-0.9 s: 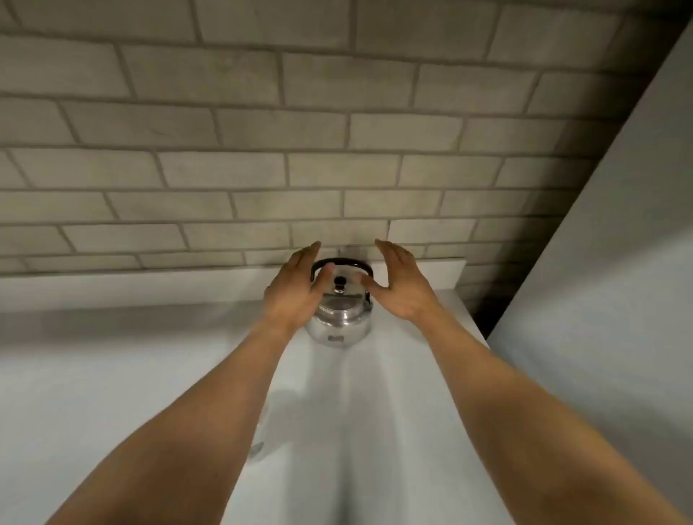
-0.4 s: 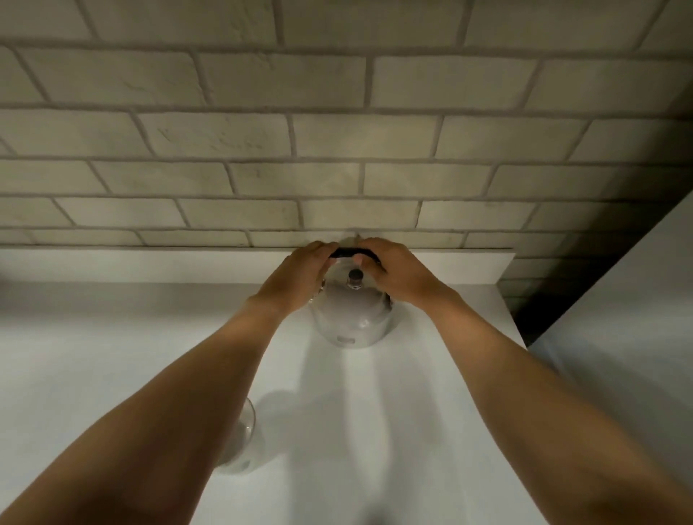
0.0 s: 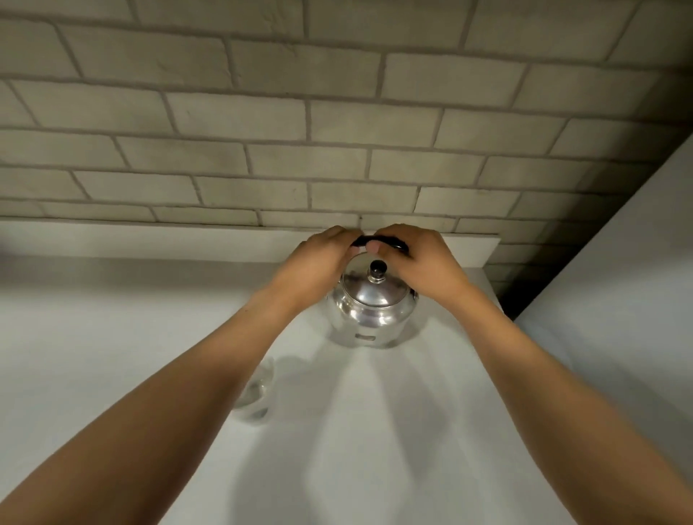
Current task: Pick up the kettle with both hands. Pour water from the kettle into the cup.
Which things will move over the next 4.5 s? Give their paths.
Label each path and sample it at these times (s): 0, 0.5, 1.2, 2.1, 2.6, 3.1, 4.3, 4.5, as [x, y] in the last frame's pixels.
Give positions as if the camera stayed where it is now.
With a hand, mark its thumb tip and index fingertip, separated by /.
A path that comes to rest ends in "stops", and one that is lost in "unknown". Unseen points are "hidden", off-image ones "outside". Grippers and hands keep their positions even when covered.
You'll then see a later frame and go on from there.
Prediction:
silver metal kettle with black handle: [372, 298] [384, 367] [373, 415] [354, 383] [368, 379] [377, 375] [371, 367] [373, 368]
left hand: [352, 246]/[360, 238] [372, 391]/[366, 340] [380, 424]/[343, 357] [344, 388]/[313, 329] [354, 383]/[323, 326] [355, 376]/[322, 324] [342, 369]/[321, 318] [344, 369]/[320, 318]
right hand: [371, 243]/[367, 241] [368, 298]/[379, 292] [316, 346]/[335, 323] [229, 344]/[271, 302] [223, 344]/[266, 300] [227, 336]/[271, 292] [219, 330]/[260, 284] [219, 329]/[260, 286]

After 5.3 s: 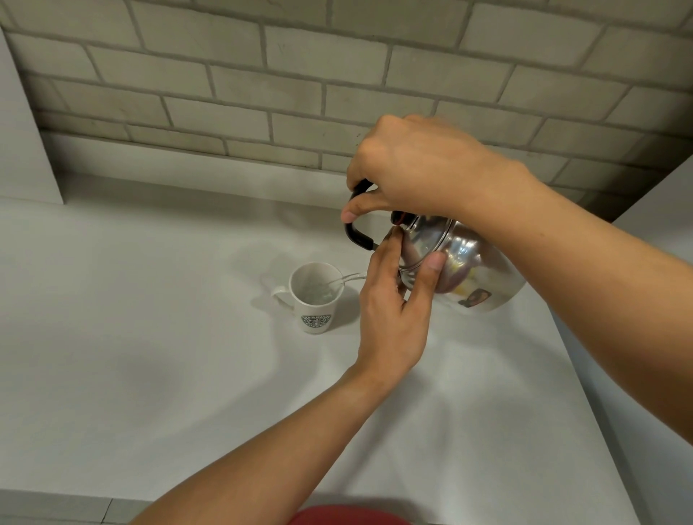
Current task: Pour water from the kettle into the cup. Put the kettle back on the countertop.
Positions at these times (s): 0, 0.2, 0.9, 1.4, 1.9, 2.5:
silver metal kettle with black handle: [453, 255] [449, 258] [427, 282] [434, 294] [415, 234] [400, 216]
left hand: [435, 250]/[405, 222] [434, 251]/[403, 224] [427, 291]/[404, 250] [410, 236]/[413, 206] [394, 186]/[401, 176] [382, 178]/[389, 170]
right hand: [339, 215]/[368, 189] [336, 214]/[365, 188] [396, 212]/[405, 201] [437, 232]/[437, 222] [449, 189]/[442, 176] [434, 186]/[424, 186]

